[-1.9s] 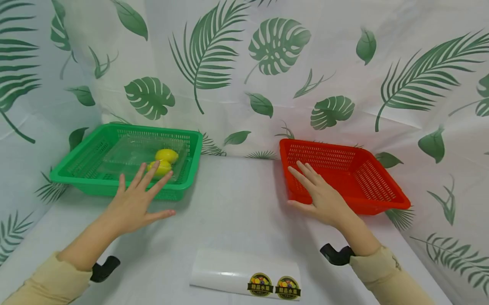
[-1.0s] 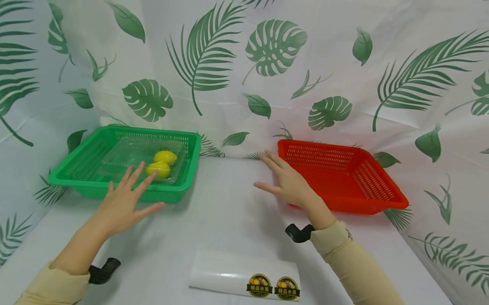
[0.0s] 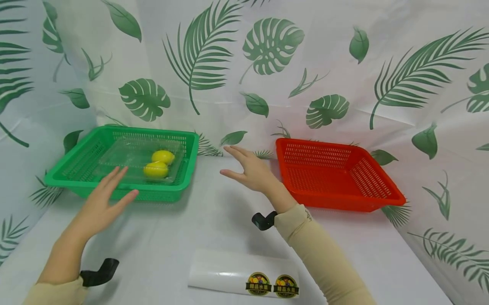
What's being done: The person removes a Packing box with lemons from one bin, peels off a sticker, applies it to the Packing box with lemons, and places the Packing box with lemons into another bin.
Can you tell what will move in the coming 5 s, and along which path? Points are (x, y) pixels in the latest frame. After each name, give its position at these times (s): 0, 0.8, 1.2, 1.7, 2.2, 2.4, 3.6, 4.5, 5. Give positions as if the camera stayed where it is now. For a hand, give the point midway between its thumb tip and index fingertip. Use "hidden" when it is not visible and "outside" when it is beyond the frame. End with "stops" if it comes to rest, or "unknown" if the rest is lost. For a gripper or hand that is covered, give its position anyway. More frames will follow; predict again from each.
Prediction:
left hand: (140, 178) (114, 174) (99, 176) (88, 183) (121, 182) (126, 182) (135, 185) stops
right hand: (231, 160) (210, 159) (196, 161) (184, 162) (180, 164) (179, 164) (173, 165) (172, 161) (172, 161)

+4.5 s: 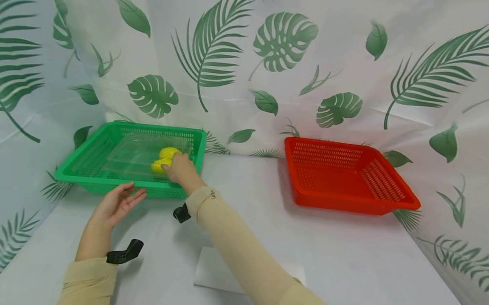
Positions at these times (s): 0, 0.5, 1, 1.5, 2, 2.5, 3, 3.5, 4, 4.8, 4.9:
clear plastic box with two lemons: (150, 154) (149, 154) (149, 154) (148, 155) (148, 155) (146, 155) (143, 153) (140, 152) (139, 145) (156, 145) (160, 145)
right hand: (180, 159) (180, 158) (179, 158) (180, 155) (182, 154) (183, 153) (183, 152) (183, 149) (187, 141) (213, 141) (218, 142)

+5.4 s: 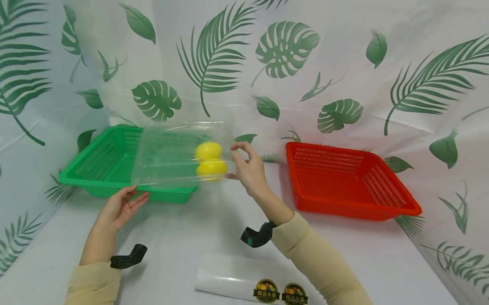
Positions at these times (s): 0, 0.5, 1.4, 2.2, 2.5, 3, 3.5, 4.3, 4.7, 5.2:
clear plastic box with two lemons: (185, 153) (211, 158) (241, 172) (251, 190) (253, 193) (252, 200) (249, 202) (244, 207) stops
right hand: (241, 151) (268, 158) (299, 176) (307, 197) (308, 202) (304, 210) (299, 213) (293, 214) stops

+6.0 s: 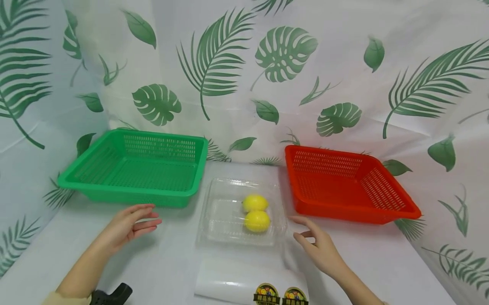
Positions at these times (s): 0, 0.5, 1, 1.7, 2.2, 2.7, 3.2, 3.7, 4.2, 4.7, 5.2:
white sticker backing sheet: (248, 283) (248, 283) (248, 283) (248, 283) (248, 283) (248, 283) (246, 279) (239, 277) (235, 272) stops
round black and gold sticker: (267, 295) (267, 295) (267, 295) (267, 295) (267, 295) (267, 295) (263, 294) (256, 292) (249, 290) stops
left hand: (161, 206) (173, 223) (193, 238) (212, 251) (208, 261) (207, 269) (210, 271) (210, 262) (209, 259) (211, 257) (222, 266)
right hand: (300, 225) (305, 238) (294, 269) (282, 281) (280, 285) (274, 291) (271, 289) (260, 289) (253, 289) stops

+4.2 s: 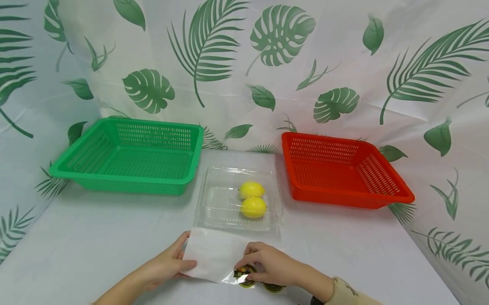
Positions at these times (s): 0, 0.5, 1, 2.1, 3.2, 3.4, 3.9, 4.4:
left hand: (206, 247) (208, 245) (219, 253) (223, 261) stops

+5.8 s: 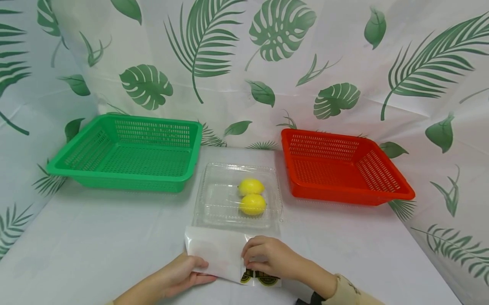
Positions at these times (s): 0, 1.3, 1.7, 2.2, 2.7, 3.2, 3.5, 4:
round black and gold sticker: (248, 274) (261, 260) (262, 257) (260, 249) (258, 244) (256, 245) (254, 246) (249, 244)
left hand: (218, 260) (222, 259) (210, 254) (198, 249) (207, 238) (233, 239) (245, 239) (252, 237)
right hand: (255, 267) (277, 255) (280, 251) (279, 243) (276, 238) (269, 237) (263, 238) (255, 236)

